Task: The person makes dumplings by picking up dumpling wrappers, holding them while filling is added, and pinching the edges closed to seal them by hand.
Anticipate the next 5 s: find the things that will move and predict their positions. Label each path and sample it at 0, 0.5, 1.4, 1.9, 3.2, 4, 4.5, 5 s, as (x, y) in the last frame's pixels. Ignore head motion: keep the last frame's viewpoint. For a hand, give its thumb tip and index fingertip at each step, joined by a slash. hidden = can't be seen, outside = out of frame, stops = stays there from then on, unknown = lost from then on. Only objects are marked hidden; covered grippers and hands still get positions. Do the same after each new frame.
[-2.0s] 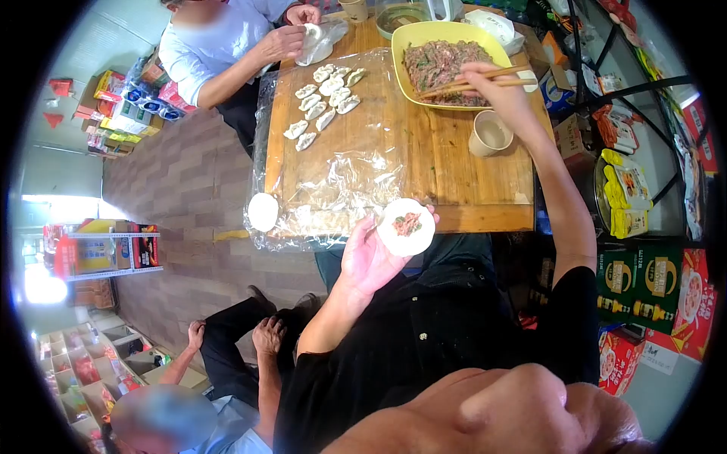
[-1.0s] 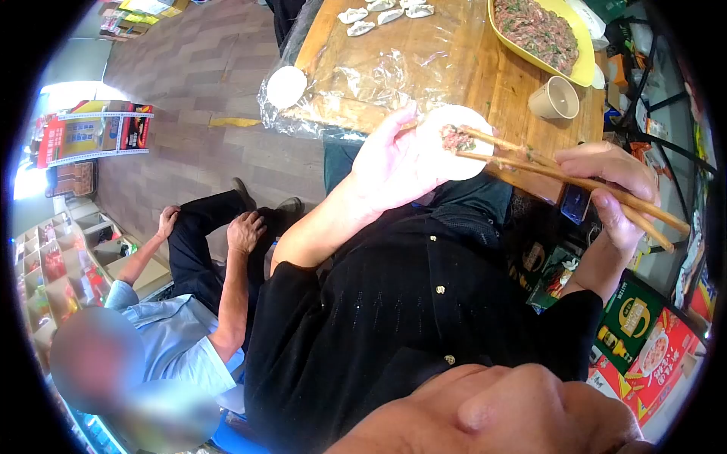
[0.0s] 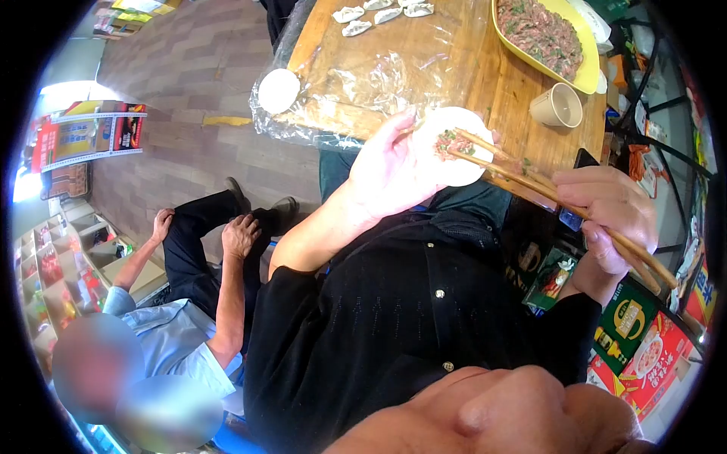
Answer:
wooden chopsticks: (551, 195) (642, 99) (619, 88) (607, 84) stops
dumpling wrapper with meat filling: (453, 146) (470, 146) (542, 218) (545, 220) (549, 208) (554, 195) (551, 199) (559, 213)
left hand: (413, 100)/(476, 117) (435, 104)/(487, 124) (558, 227)/(562, 191) (578, 148)/(579, 122) (535, 227)/(551, 189) (526, 247)/(548, 221) (529, 220)/(555, 246) (541, 207)/(581, 178)
right hand: (583, 232)/(582, 208) (647, 89)/(638, 81) (568, 207)/(548, 191) (578, 218)/(551, 194) (585, 209)/(556, 184) (584, 200)/(565, 175) (583, 201)/(559, 180) (567, 226)/(554, 193)

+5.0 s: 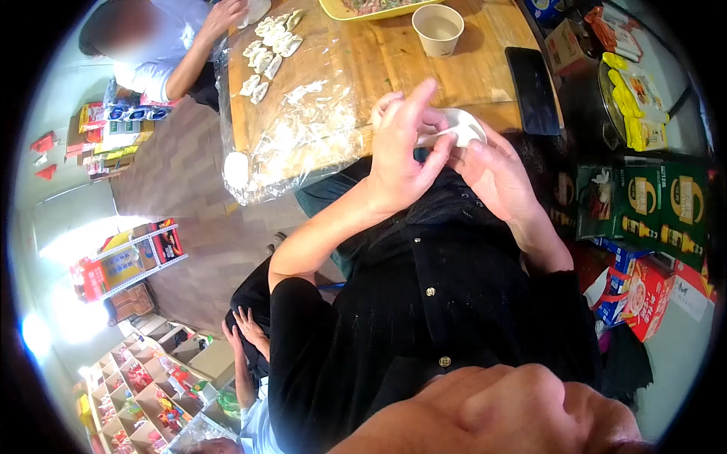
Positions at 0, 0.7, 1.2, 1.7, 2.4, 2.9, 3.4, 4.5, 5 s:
dumpling wrapper with meat filling: (457, 129) (444, 137) (416, 150) (377, 162) (351, 167) (351, 170) (366, 154) (369, 163) (370, 160)
left hand: (443, 137)/(428, 79) (435, 137)/(399, 82) (414, 148)/(375, 95) (373, 179)/(298, 133) (343, 177)/(286, 142) (364, 170)/(362, 144) (361, 159)/(364, 141) (378, 163)/(377, 154) (377, 163)/(372, 154)
right hand: (476, 136)/(446, 113) (461, 142)/(437, 122) (439, 149)/(425, 127) (390, 160)/(380, 150) (370, 160)/(362, 151) (369, 167)/(356, 154) (391, 157)/(386, 114) (387, 160)/(383, 127) (385, 160)/(387, 118)

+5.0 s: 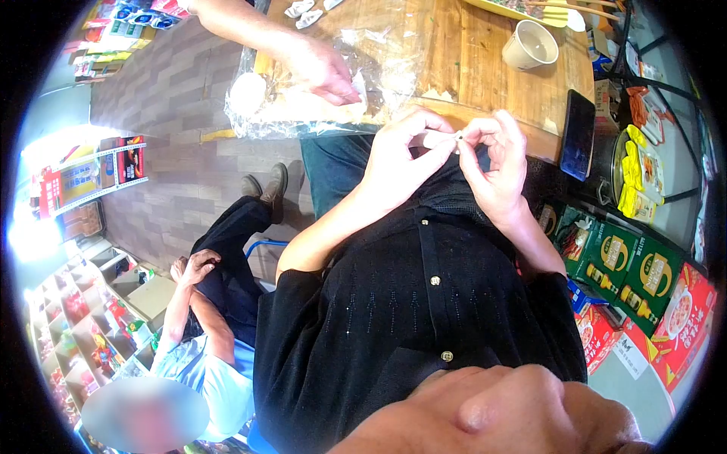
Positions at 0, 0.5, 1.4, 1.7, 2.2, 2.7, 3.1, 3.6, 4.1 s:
dumpling wrapper with meat filling: (445, 140) (441, 142) (444, 144) (444, 145) (443, 149) (438, 152) (434, 153) (429, 154) (424, 153)
left hand: (450, 146)/(446, 134) (445, 138)/(441, 130) (443, 140)/(440, 132) (444, 148)/(444, 135) (441, 144)/(437, 136) (431, 148)/(433, 138) (429, 149)/(430, 140) (421, 147)/(421, 141) (422, 150)/(417, 143)
right hand: (458, 145)/(489, 110) (456, 149)/(480, 111) (453, 151)/(468, 118) (453, 147)/(469, 110) (450, 154)/(469, 118) (453, 148)/(467, 113) (440, 155)/(452, 120) (441, 153)/(447, 113) (428, 154)/(422, 129)

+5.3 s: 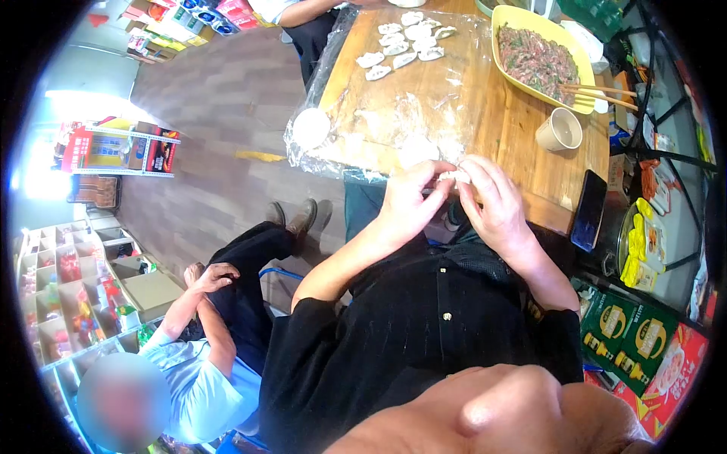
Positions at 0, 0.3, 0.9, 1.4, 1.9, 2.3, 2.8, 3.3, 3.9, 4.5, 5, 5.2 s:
dumpling wrapper with meat filling: (454, 177) (420, 92) (420, 67) (414, 69) stops
torn dumpling wrapper: (418, 153) (418, 153) (418, 153) (423, 157) (419, 158) (440, 189) (447, 193) (487, 217) hidden hidden hidden hidden
left hand: (449, 182)/(450, 169) (417, 92)/(415, 83) (419, 70)/(419, 65) (423, 159)/(431, 141) (421, 161)/(416, 155) (433, 186)/(433, 183) (436, 190)/(441, 177) (474, 244)/(489, 217) (471, 216)/(473, 191) (494, 206)/(499, 185) (498, 198)/(505, 181) (505, 195)/(511, 180)
right hand: (466, 184)/(464, 159) (484, 175)/(489, 151) (498, 185)/(498, 171) (498, 206)/(498, 194) (487, 200)/(489, 176) (456, 192)/(466, 158) (471, 189)/(463, 176) (504, 199)/(490, 199) (619, 133)/(614, 125) (605, 114)/(604, 99) (591, 126)/(586, 107) (602, 126)/(599, 102)

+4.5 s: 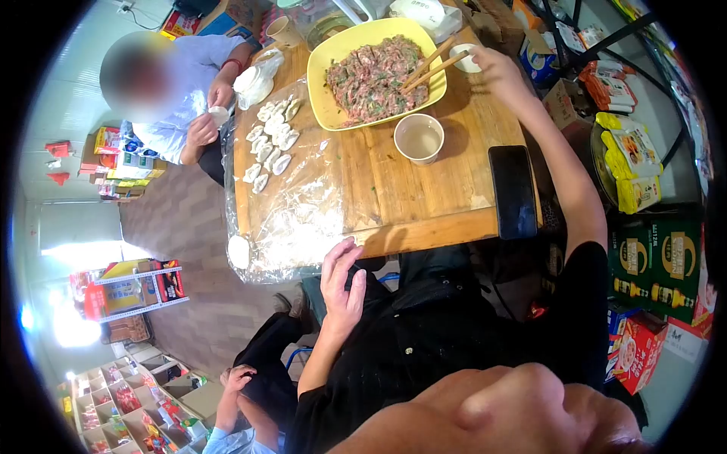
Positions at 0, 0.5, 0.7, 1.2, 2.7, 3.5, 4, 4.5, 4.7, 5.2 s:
round white dumpling wrapper: (466, 58) (466, 58) (466, 58) (469, 58) (388, 230) (433, 205) (435, 205) (440, 198) stops
round white dumpling wrapper: hidden hidden hidden hidden (368, 326) (385, 302) (350, 315) (347, 312) (344, 302) (350, 299)
left hand: (364, 271)/(359, 250) (369, 259)/(368, 241) (374, 253)/(374, 235) (374, 248)/(376, 232) (360, 274)/(361, 265) (390, 294)/(390, 288) (351, 299)/(347, 294) (360, 298)/(356, 296) (354, 297)/(345, 295) (371, 296)/(368, 288)
right hand: (478, 71)/(468, 56) (473, 95)/(459, 78) (485, 86)/(464, 63) (480, 52)/(484, 35) (375, 250)/(367, 244) (417, 221)/(409, 212) (416, 246)/(417, 227) (374, 297)/(368, 284) (378, 291)/(369, 282) (380, 293)/(369, 285)

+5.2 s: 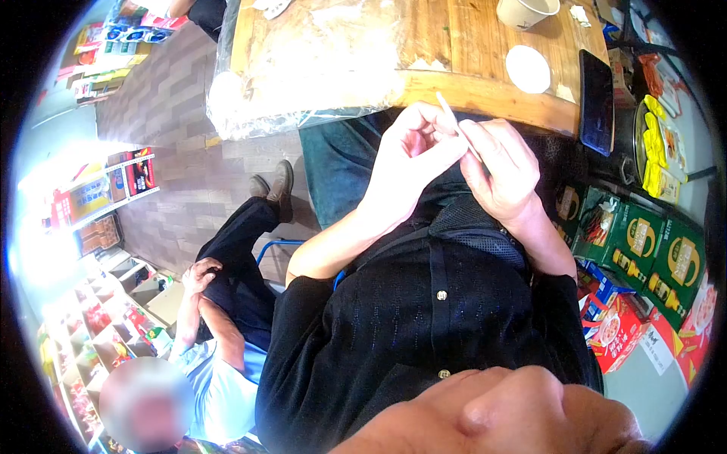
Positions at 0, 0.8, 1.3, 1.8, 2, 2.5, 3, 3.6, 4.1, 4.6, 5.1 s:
round white dumpling wrapper: (454, 123) (460, 138) (455, 141) (448, 138) (448, 137) (448, 137) (448, 140) (355, 265) (373, 309) (377, 298) (390, 292)
left hand: (460, 141)/(452, 130) (457, 158)/(453, 143) (454, 159)/(449, 146) (450, 165)/(444, 152) (447, 166)/(441, 153) (445, 159)/(441, 147) (446, 160)/(444, 151) (385, 217)/(368, 216) (383, 255)/(368, 252) (388, 248)/(375, 249) (397, 247)/(384, 249)
right hand: (462, 145)/(463, 122) (470, 163)/(467, 159) (467, 162)/(465, 163) (463, 163)/(460, 158) (460, 163)/(459, 154) (459, 160)/(457, 152) (460, 157)/(458, 154) (399, 181)/(404, 190) (392, 209)/(385, 218) (389, 210)/(398, 223) (402, 207)/(407, 220)

